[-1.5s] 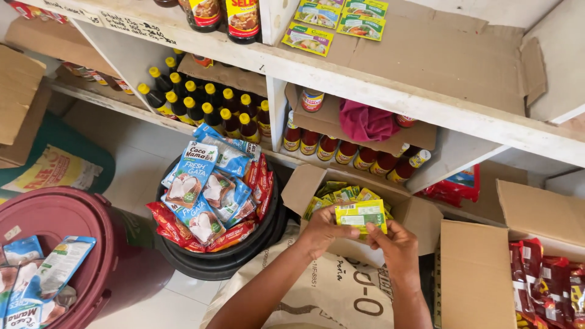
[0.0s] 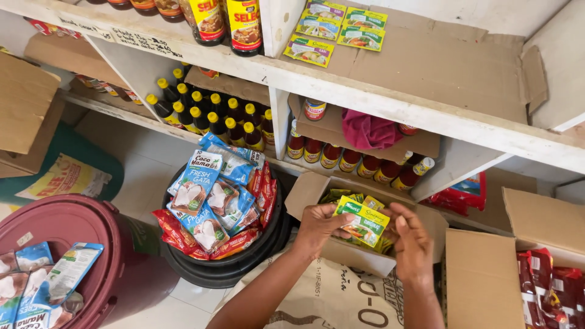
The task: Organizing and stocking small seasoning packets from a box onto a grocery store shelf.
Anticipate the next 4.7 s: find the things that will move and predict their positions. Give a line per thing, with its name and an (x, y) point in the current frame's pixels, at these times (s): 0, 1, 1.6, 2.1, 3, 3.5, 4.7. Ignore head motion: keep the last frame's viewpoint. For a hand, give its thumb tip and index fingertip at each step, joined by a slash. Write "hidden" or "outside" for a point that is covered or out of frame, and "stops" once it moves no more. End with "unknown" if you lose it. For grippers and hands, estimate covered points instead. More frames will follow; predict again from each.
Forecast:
yellow-green Knorr seasoning packet: (361, 222) (367, 170) (359, 48) (352, 69) (352, 74) (349, 75) (341, 71)
left hand: (351, 215)/(352, 212) (345, 169)/(347, 169) (339, 41)/(329, 38) (331, 69)/(319, 55) (345, 63)/(350, 44) (340, 71)/(345, 54) (302, 76)/(320, 71)
right hand: (395, 222)/(390, 209) (384, 178)/(382, 175) (381, 51)/(384, 54) (371, 69)/(375, 76) (360, 68)/(362, 45) (358, 67)/(360, 50) (347, 85)/(337, 72)

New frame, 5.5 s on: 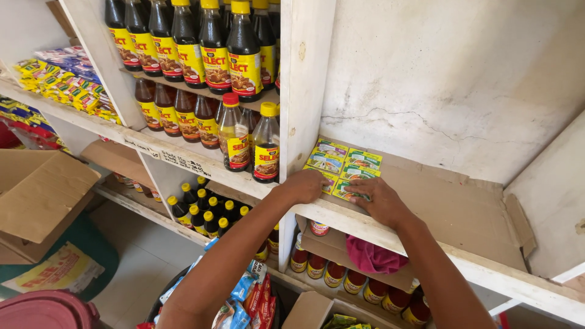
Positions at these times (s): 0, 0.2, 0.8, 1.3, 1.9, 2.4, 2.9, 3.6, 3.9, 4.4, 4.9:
yellow-green Knorr seasoning packet: (348, 190) (348, 190) (350, 189) (363, 188) stops
yellow-green Knorr seasoning packet: hidden hidden hidden hidden hidden hidden outside outside (353, 305) (366, 145) (350, 146)
left hand: (318, 188)/(329, 186) (319, 189)/(327, 185) (347, 169)/(337, 160) (349, 170)/(340, 164) (361, 288)/(364, 288) outside outside outside (332, 300)/(333, 298) (341, 138)/(342, 136) (338, 131)/(338, 131)
right hand: (353, 202)/(345, 189) (353, 201)/(345, 188) (363, 187)/(356, 175) (368, 181)/(362, 170) (408, 307)/(408, 299) outside outside outside (374, 317)/(371, 314) (382, 155)/(384, 156) (354, 149)/(361, 151)

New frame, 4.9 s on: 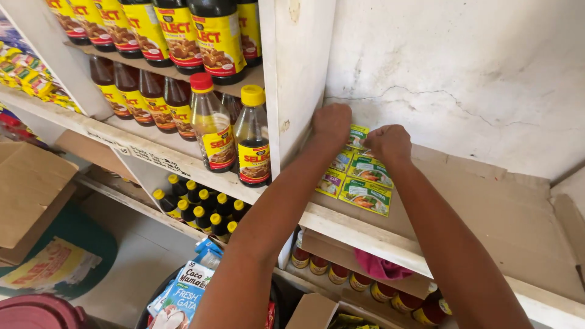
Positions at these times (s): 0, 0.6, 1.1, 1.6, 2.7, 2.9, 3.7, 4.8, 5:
yellow-green Knorr seasoning packet: hidden hidden hidden hidden hidden outside outside (377, 158) (360, 149)
left hand: (342, 120)/(342, 120) (340, 120)/(340, 121) (340, 120)/(340, 120) (349, 163)/(352, 160) outside outside outside (345, 141)/(349, 140) (337, 117)/(331, 122)
right hand: (362, 142)/(370, 143) (356, 143)/(365, 140) (353, 143)/(353, 137) (420, 180)/(421, 167) outside outside outside (400, 163)/(408, 159) (379, 149)/(380, 145)

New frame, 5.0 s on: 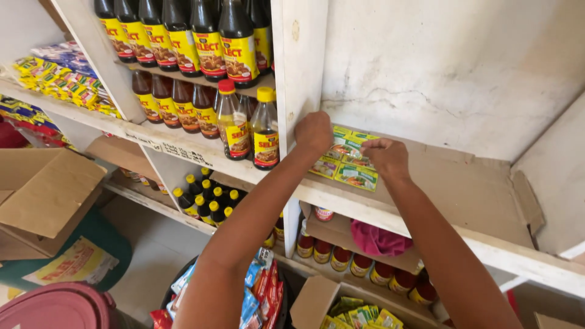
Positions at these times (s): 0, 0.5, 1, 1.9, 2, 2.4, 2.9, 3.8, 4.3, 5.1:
yellow-green Knorr seasoning packet: (347, 149) (336, 148) (335, 148) (323, 154) stops
yellow-green Knorr seasoning packet: hidden hidden hidden hidden hidden hidden outside outside outside (352, 323)
left hand: (328, 124)/(324, 128) (325, 136)/(326, 135) (326, 136)/(327, 138) (349, 241)/(352, 235) (351, 282)/(353, 277) outside outside outside outside (351, 314)/(349, 314)
right hand: (363, 149)/(364, 146) (344, 150)/(347, 149) (340, 154)/(341, 153) (398, 239)/(402, 234) (395, 278)/(396, 273) outside outside/(360, 327) outside outside outside

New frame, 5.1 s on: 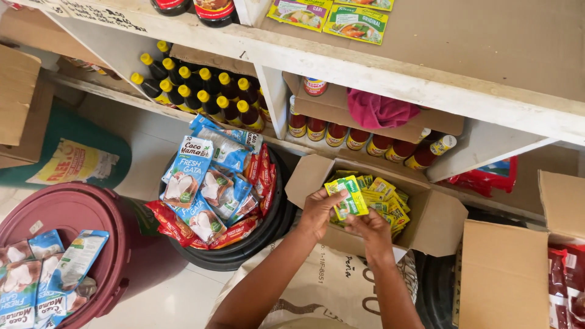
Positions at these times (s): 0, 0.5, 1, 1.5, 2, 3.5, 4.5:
yellow-green Knorr seasoning packet: (346, 198) (353, 194) (332, 73) outside (298, 3) (300, 10) (300, 10)
left hand: (345, 193)/(343, 192) (334, 196)/(335, 195) (292, 83)/(286, 83) outside outside (322, 170)/(326, 166) (335, 218)/(335, 216)
right hand: (351, 217)/(351, 209) (362, 205)/(363, 204) (355, 91)/(361, 81) outside outside (390, 146)/(394, 140) (340, 208)/(343, 186)

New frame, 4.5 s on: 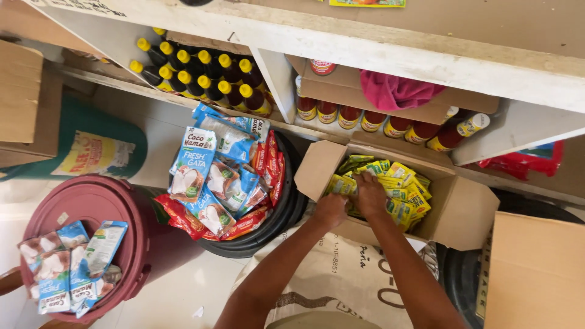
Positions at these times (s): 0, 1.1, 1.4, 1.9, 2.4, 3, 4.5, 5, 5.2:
yellow-green Knorr seasoning packet: (343, 186) (373, 175) (368, 178) (368, 192) (360, 186) (355, 174) (377, 1) stops
left hand: (345, 207)/(345, 205) (358, 179)/(361, 190) (364, 177)/(365, 179) (364, 190)/(364, 185) (344, 191)/(344, 190) (328, 182)/(322, 177) (353, 0)/outside (356, 4)/outside (352, 8)/outside
right hand: (350, 196)/(353, 172) (394, 181)/(392, 179) (372, 205)/(371, 198) (378, 190)/(378, 187) (375, 189)/(376, 187) (371, 188)/(373, 188) outside/(399, 16) outside/(396, 14) outside/(397, 16)

